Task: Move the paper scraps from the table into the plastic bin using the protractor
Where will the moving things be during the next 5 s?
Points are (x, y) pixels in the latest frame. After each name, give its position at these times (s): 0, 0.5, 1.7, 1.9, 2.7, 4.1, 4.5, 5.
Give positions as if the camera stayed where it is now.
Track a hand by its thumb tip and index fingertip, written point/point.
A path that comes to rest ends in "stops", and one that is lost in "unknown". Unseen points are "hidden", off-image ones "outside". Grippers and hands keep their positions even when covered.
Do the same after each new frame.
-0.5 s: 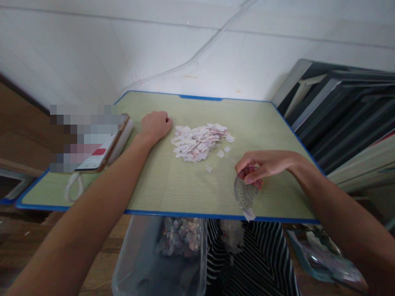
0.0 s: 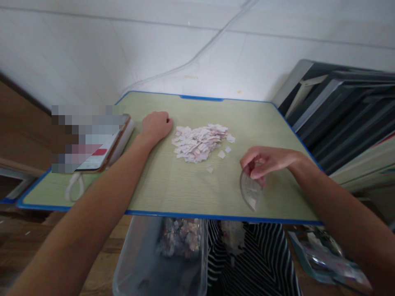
clear plastic protractor: (249, 188) (237, 150) (238, 147) (239, 147) (243, 153) (247, 174) (245, 138) (245, 169)
white paper scrap: (222, 155) (222, 155) (225, 158) (225, 157) (237, 171) hidden hidden hidden
white paper scrap: (228, 150) (228, 150) (228, 150) (228, 150) (228, 150) (228, 150) (228, 150) (230, 160)
right hand: (249, 183)/(256, 179) (237, 151)/(245, 151) (237, 147)/(245, 146) (239, 146)/(246, 146) (245, 151)/(251, 153) (247, 169)/(255, 168) (242, 139)/(250, 141) (246, 166)/(255, 166)

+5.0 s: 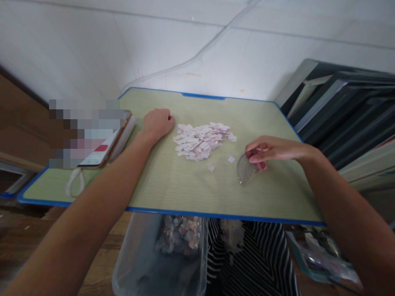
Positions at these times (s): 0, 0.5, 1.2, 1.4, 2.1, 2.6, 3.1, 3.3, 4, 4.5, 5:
clear plastic protractor: (246, 169) (243, 161) (242, 155) (244, 150) (245, 142) (244, 139) (244, 147) (244, 145) (245, 141) (248, 135) (246, 139)
white paper scrap: (231, 160) (237, 175) (233, 167) (233, 168) (229, 159) (229, 150) (230, 160) (229, 157) (233, 147) (230, 153) (229, 149)
right hand: (247, 166)/(256, 166) (245, 159)/(253, 160) (245, 151)/(251, 154) (248, 148)/(253, 151) (246, 143)/(251, 143) (247, 141)/(252, 143) (248, 146)/(253, 147) (247, 146)/(254, 148) (247, 143)/(254, 145) (242, 138)/(252, 140) (246, 141)/(254, 144)

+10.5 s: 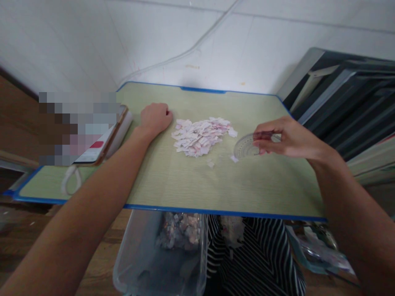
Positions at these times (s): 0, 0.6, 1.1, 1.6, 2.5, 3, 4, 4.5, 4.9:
clear plastic protractor: (248, 146) (244, 139) (244, 141) (248, 136) (250, 135) (251, 136) (254, 198) (246, 143) (222, 163)
white paper scrap: (235, 159) (228, 153) (227, 152) (233, 148) (235, 146) (237, 149) hidden hidden hidden
translucent scrap: (211, 164) (211, 164) (211, 164) (211, 164) (211, 164) (211, 164) (211, 164) (211, 164) (204, 169)
right hand: (246, 144)/(259, 148) (242, 140)/(254, 143) (242, 141)/(256, 144) (249, 137)/(259, 141) (251, 135)/(256, 141) (256, 135)/(262, 140) (249, 193)/(264, 191) (249, 144)/(265, 150) (224, 164)/(243, 170)

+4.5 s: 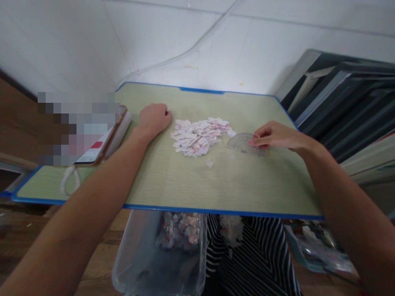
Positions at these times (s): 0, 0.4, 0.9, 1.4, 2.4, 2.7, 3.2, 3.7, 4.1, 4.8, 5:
clear plastic protractor: (244, 143) (221, 163) (191, 187) (183, 197) (220, 154) (236, 135) (247, 133) (248, 143) (249, 138) (244, 140) (249, 138)
translucent scrap: (210, 164) (204, 169) (179, 199) hidden hidden hidden hidden hidden hidden hidden hidden
small bunch of paper scraps: hidden hidden hidden hidden hidden hidden (229, 141) (227, 152) (227, 145) (229, 154) (231, 157)
right hand: (247, 144)/(264, 150) (223, 164)/(242, 170) (199, 187)/(214, 188) (188, 199)/(208, 198) (220, 158)/(226, 155) (235, 139)/(244, 138) (245, 135)/(256, 134) (246, 146)/(256, 145) (247, 141)/(259, 140) (243, 145)/(253, 143) (248, 142)/(258, 140)

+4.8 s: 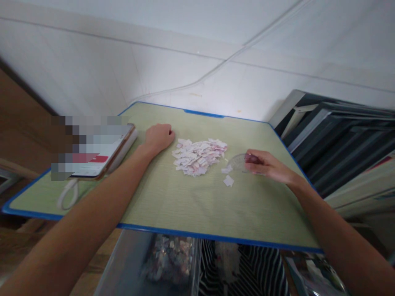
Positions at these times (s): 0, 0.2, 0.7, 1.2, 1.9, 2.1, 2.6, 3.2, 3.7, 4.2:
clear plastic protractor: (242, 163) (247, 161) (240, 174) (245, 204) (243, 169) (250, 155) (221, 178) (233, 162) (206, 193) (197, 206)
small bunch of paper scraps: (228, 175) (230, 179) (231, 190) (243, 231) hidden hidden hidden hidden hidden hidden
translucent scrap: hidden hidden hidden hidden hidden hidden hidden hidden (194, 206) (184, 219)
right hand: (241, 167)/(250, 166) (245, 165)/(255, 164) (243, 178)/(250, 176) (249, 209)/(257, 203) (244, 176)/(253, 173) (245, 158)/(255, 159) (218, 185)/(231, 183) (230, 166)/(241, 167) (209, 197)/(220, 197) (201, 212)/(212, 211)

